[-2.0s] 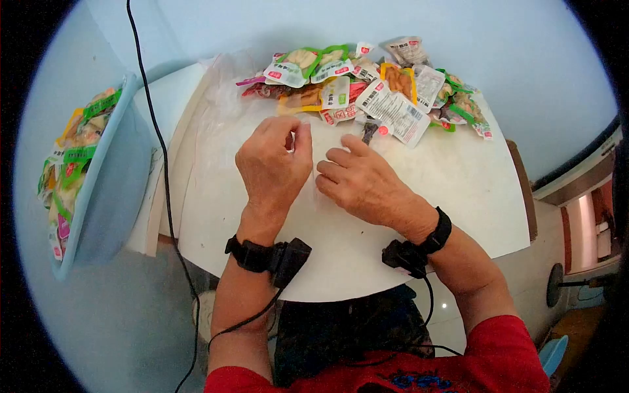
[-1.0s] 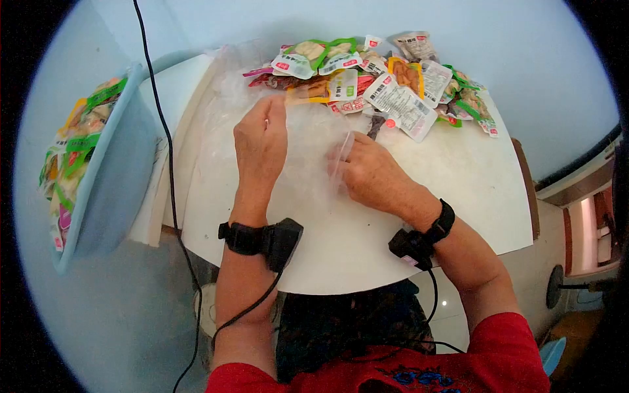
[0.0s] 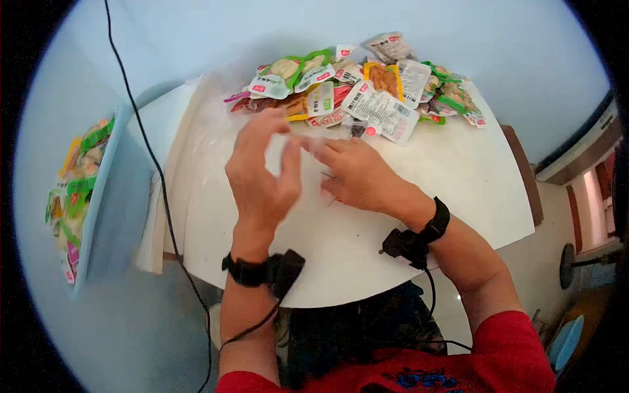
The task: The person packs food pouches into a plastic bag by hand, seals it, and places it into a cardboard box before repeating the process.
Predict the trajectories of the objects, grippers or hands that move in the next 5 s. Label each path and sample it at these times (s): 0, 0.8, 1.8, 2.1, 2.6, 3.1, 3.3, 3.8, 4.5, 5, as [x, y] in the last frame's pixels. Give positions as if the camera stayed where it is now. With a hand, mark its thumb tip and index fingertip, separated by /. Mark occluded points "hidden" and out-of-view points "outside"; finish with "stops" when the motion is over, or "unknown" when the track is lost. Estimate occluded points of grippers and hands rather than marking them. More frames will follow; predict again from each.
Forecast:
clear plastic zip bag: [303, 169] [270, 150] [262, 153] [259, 153] [261, 155] [257, 159] [257, 161] [274, 170] [289, 161] [287, 165]
clear pouch of dark meat: [358, 133] [358, 133] [350, 154] [382, 123] [369, 130] [343, 149] [282, 158] [275, 169] [269, 174] [269, 174]
white and purple snack pouch: [379, 111] [379, 111] [379, 111] [379, 111] [379, 111] [379, 111] [379, 111] [379, 111] [371, 107] [362, 112]
left hand: [284, 142]/[287, 130] [307, 171]/[323, 160] [285, 169]/[289, 114] [295, 166]/[290, 117] [303, 172]/[293, 113] [314, 169]/[304, 116] [313, 178]/[310, 118] [351, 196]/[335, 132] [324, 172]/[340, 131] [318, 179]/[335, 128]
right hand: [327, 183]/[301, 141] [337, 163]/[316, 153] [385, 132]/[378, 128] [409, 101]/[409, 113] [396, 104]/[394, 112] [361, 125]/[357, 130] [336, 140]/[321, 140] [308, 184]/[298, 166] [379, 122]/[392, 100] [381, 132]/[389, 112]

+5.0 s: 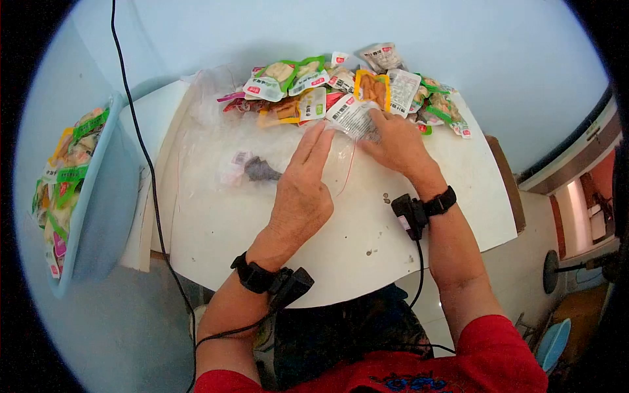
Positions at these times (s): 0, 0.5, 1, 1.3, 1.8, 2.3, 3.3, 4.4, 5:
clear plastic zip bag: [280, 165] [279, 164] [270, 170] [271, 171] [260, 168] [271, 171] [267, 176] [261, 180] [258, 185]
white and purple snack pouch: [354, 118] [373, 108] [406, 117] [372, 176] [279, 149] [282, 159] stops
yellow-edged snack pouch: [372, 89] [372, 89] [372, 89] [372, 89] [372, 89] [372, 89] [372, 89] [408, 166] [360, 170]
left hand: [310, 180]/[329, 131] [308, 180]/[328, 127] [310, 180]/[321, 127] [321, 177]/[324, 132] [324, 174]/[327, 128] [323, 182]/[337, 132] [318, 184]/[332, 133] [317, 185]/[327, 134] [352, 173]/[326, 134]
right hand: [370, 138]/[379, 119] [379, 119]/[389, 113] [425, 122]/[424, 105] [394, 177]/[387, 165] [315, 159]/[301, 148] [300, 164]/[289, 147] [375, 111]/[375, 121] [428, 168]/[426, 165] [362, 153]/[351, 147]

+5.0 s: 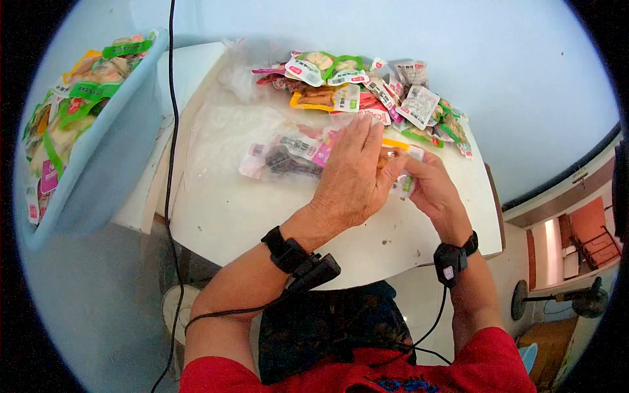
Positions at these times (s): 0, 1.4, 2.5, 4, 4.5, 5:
clear plastic zip bag: [303, 157] [321, 150] [319, 152] [318, 154] [313, 156] [311, 156]
yellow-edged snack pouch: [393, 164] [292, 161] stops
green-edged snack pouch: hidden hidden hidden [465, 136] [416, 169] [415, 171]
left hand: [398, 163]/[378, 124] [395, 161]/[379, 125] [389, 156]/[376, 123] [388, 156]/[376, 124] [385, 155]/[373, 122] [360, 161]/[375, 126]
right hand: [401, 149]/[389, 142] [340, 169]/[334, 145] [437, 147]/[434, 137] [475, 128]/[479, 131] [426, 167]/[436, 156] [433, 174]/[438, 170]

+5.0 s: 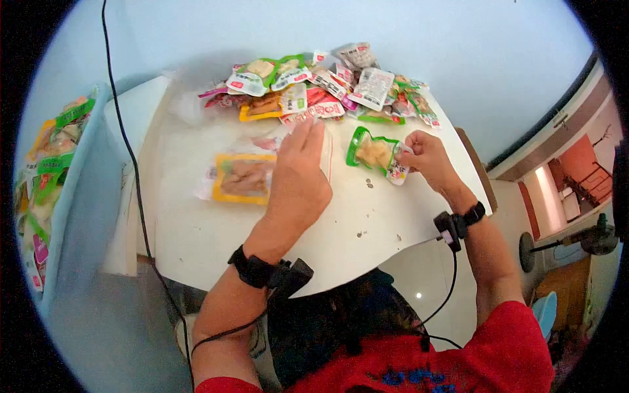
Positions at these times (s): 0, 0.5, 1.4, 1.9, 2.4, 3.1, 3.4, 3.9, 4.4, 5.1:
clear plastic zip bag: [260, 169] [259, 167] [254, 161] [260, 161] [276, 165] [336, 217] [327, 156] [427, 342] [402, 351] [418, 347]
white and purple snack pouch: [263, 144] [263, 144] hidden hidden hidden [345, 201] hidden hidden hidden hidden
yellow-edged snack pouch: [246, 179] [246, 179] [246, 179] [246, 179] [246, 179] [296, 203] hidden hidden hidden hidden
green-edged snack pouch: [378, 155] [348, 156] [257, 146] [257, 144] [257, 144] [321, 170] hidden hidden hidden hidden
left hand: [310, 162]/[318, 123] [307, 167]/[320, 121] [316, 167]/[319, 120] [322, 166]/[324, 123] [325, 192]/[336, 167] [305, 268]/[307, 262] [258, 150]/[259, 143] outside [358, 374]/[360, 375] [365, 376]/[364, 374]
right hand: [397, 154]/[401, 148] [369, 143]/[364, 140] [292, 141]/[288, 139] [315, 148]/[312, 149] [345, 149]/[340, 147] [388, 229]/[384, 215] [381, 117]/[379, 115] [484, 263]/[476, 254] [432, 312]/[424, 310] [444, 318]/[440, 314]

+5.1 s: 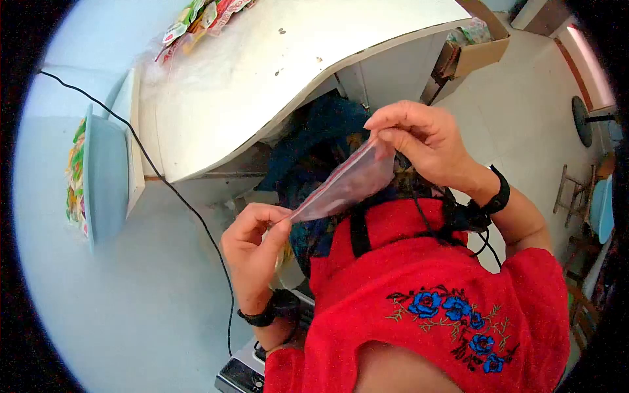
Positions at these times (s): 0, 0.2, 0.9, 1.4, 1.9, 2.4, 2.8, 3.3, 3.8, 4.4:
clear plastic zip bag: [351, 182] [347, 183] [361, 180] [355, 187] [362, 189] [351, 173] [353, 192] [355, 182] [413, 138] [493, 24]
left hand: [286, 223]/[282, 219] [279, 217]/[273, 207] [325, 188]/[321, 186] [322, 191]/[320, 187] [328, 200]/[326, 197] [334, 163]/[335, 168] [341, 183]/[344, 178] [350, 171]/[352, 171] [351, 132]/[356, 138] [353, 29]/[346, 23]
right hand: [385, 135]/[369, 128] [384, 138]/[369, 129] [384, 147]/[373, 131] [378, 162]/[381, 160] [378, 203]/[351, 177] [389, 201]/[370, 191] [388, 203]/[363, 152] [387, 187]/[372, 168] [443, 158]/[429, 132] [506, 34]/[499, 30]

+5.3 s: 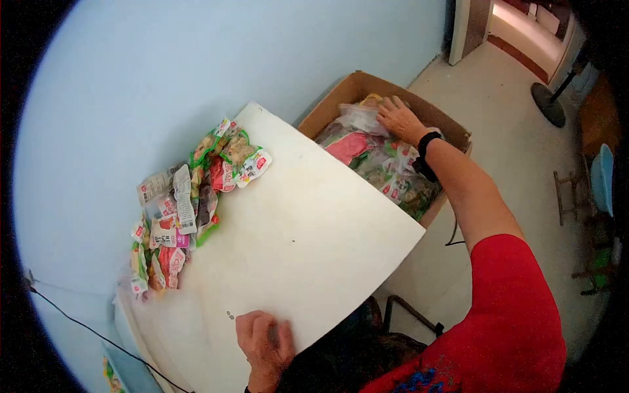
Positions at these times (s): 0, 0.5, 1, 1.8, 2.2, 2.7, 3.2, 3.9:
clear plastic zip bag: [364, 116] [359, 116] [361, 115] [346, 114] [350, 112] hidden hidden hidden
left hand: [282, 325]/[274, 323] [283, 325]/[275, 324] [283, 325]/[275, 323] [284, 325]/[275, 323] [284, 323]/[273, 323] [279, 328]/[265, 331] [260, 358]/[249, 351] [184, 344]/[184, 341]
right hand: [386, 120]/[380, 114] [385, 118]/[383, 108] [373, 128]/[371, 117] [355, 121]/[346, 107] [354, 134]/[350, 117] [398, 108]/[390, 93] [216, 303]/[208, 278] [163, 291]/[177, 284]

